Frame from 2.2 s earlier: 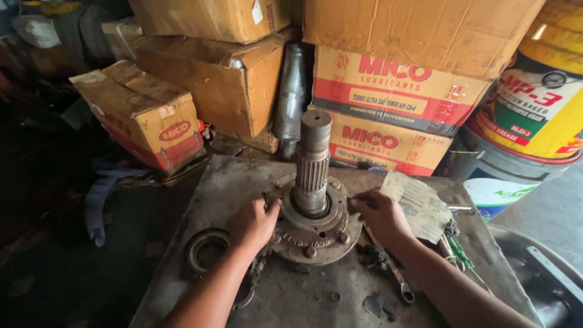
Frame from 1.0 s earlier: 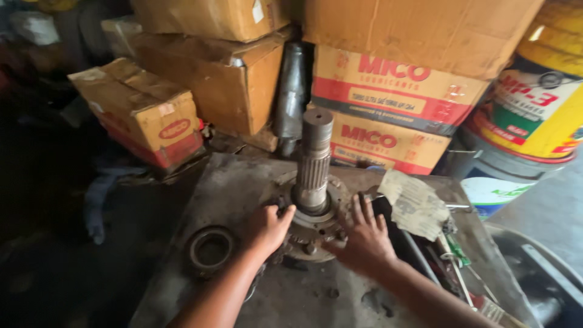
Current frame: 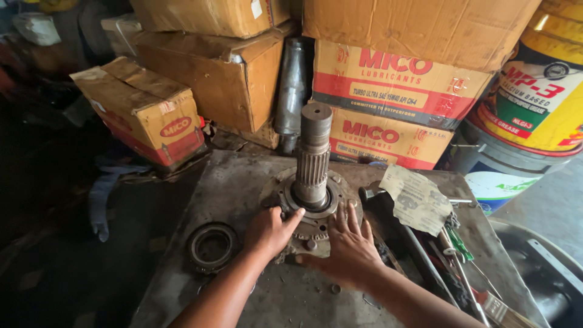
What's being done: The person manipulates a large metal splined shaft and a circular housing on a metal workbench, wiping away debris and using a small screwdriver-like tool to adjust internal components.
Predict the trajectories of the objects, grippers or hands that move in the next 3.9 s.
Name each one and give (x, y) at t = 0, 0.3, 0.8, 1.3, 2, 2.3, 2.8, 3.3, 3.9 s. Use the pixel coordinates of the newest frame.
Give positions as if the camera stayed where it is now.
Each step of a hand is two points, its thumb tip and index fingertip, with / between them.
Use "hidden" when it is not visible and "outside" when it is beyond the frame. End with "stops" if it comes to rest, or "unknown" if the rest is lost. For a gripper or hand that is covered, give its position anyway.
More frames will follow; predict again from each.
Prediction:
right hand: (301, 261)/(334, 212) (298, 262)/(332, 213) (336, 225)/(334, 213) (336, 225)/(335, 219) (329, 224)/(328, 219) (322, 225)/(326, 220) (330, 226)/(331, 221) (340, 222)/(339, 213) (339, 222)/(337, 218)

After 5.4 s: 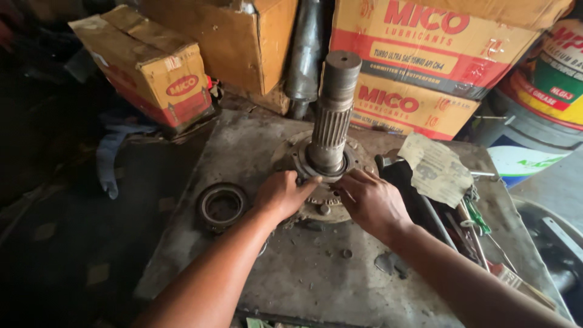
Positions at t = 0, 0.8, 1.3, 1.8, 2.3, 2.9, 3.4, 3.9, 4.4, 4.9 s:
right hand: (341, 194)/(340, 187) (344, 190)/(346, 183) (344, 187)/(343, 181) (339, 191)/(338, 185) (346, 194)/(343, 187) (340, 191)/(337, 179) (348, 193)/(346, 172) (341, 199)/(339, 171) (330, 213)/(337, 177) (325, 219)/(346, 171)

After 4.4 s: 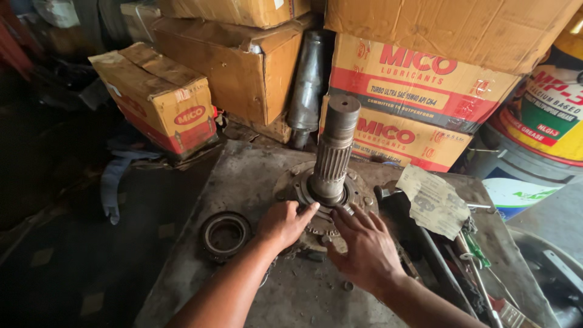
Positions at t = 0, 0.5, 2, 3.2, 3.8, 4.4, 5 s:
left hand: (316, 206)/(297, 216) (316, 209)/(299, 216) (308, 196)/(299, 209) (312, 199)/(297, 209) stops
right hand: (329, 247)/(337, 211) (324, 253)/(345, 205) (312, 236)/(323, 200) (314, 238)/(319, 204) (316, 243)/(323, 210) (344, 241)/(348, 211) (364, 232)/(366, 225)

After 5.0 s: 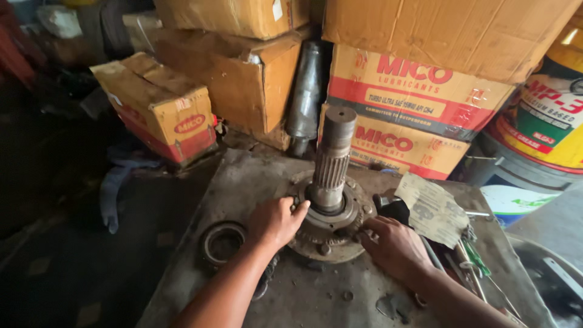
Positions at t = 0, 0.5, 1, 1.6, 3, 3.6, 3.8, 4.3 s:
dirty cotton rag: (270, 269) (345, 189) (318, 215) (342, 214) (333, 286) (334, 295) stops
left hand: (309, 204)/(292, 210) (351, 181)/(340, 199) (294, 202)/(281, 196) (297, 198)/(289, 203) (299, 202)/(286, 187) (300, 204)/(288, 190) (300, 203)/(288, 189) (304, 215)/(303, 224)
right hand: (360, 236)/(362, 230) (349, 200)/(341, 192) (326, 230)/(322, 218) (340, 222)/(345, 209) (322, 266)/(338, 216) (355, 217)/(354, 213) (356, 234)/(354, 228) (336, 234)/(336, 230)

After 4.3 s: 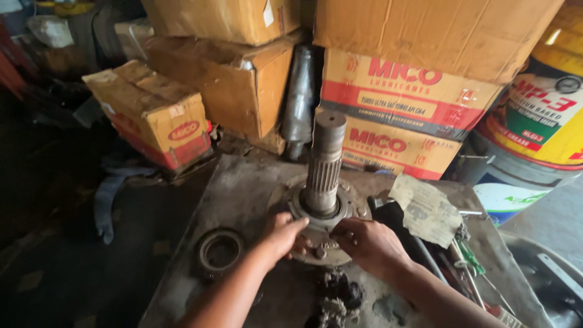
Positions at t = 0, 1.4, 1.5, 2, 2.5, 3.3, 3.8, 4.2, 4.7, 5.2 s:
sandpaper sheet: (426, 210) (426, 210) (426, 210) (424, 199) (455, 176) (462, 217) (462, 217) (462, 217) (452, 219) (443, 187)
hammer: (420, 250) (420, 250) (420, 250) (420, 250) (420, 250) (440, 224) (513, 222) (445, 246) stops
left hand: (307, 219)/(306, 228) (299, 202)/(287, 211) (317, 203)/(302, 210) (330, 215)/(320, 219) (331, 219)/(319, 223) (331, 224)/(318, 227) (333, 223)/(321, 225) (332, 224)/(320, 227) (329, 224)/(316, 228) (323, 219)/(312, 223)
right hand: (338, 237)/(338, 234) (358, 208)/(358, 205) (351, 207)/(348, 202) (398, 219)/(405, 199) (466, 185)/(467, 182) (409, 234)/(422, 233) (465, 226)/(470, 230) (440, 212)/(439, 216) (444, 236)/(462, 211) (458, 205)/(468, 183)

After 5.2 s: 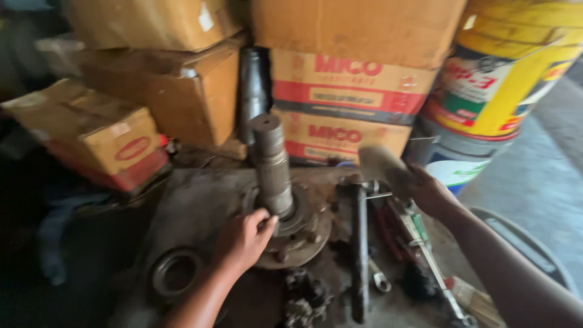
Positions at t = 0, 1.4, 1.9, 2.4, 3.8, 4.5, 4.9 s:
sandpaper sheet: (384, 170) (389, 187) (383, 174) (360, 178) (455, 174) (363, 197) (381, 183)
T-handle wrench and tool bunch: (414, 228) (414, 228) (414, 228) (414, 228) (414, 228) (417, 224) (439, 203)
left hand: (277, 218)/(267, 223) (221, 215)/(214, 222) (242, 211)/(232, 216) (249, 206)/(240, 207) (248, 211)/(239, 214) stops
right hand: (405, 183)/(412, 162) (357, 201)/(371, 191) (374, 189)/(370, 189) (338, 202)/(338, 186) (448, 199)/(450, 201) (392, 232)/(415, 219) (419, 205)/(423, 209)

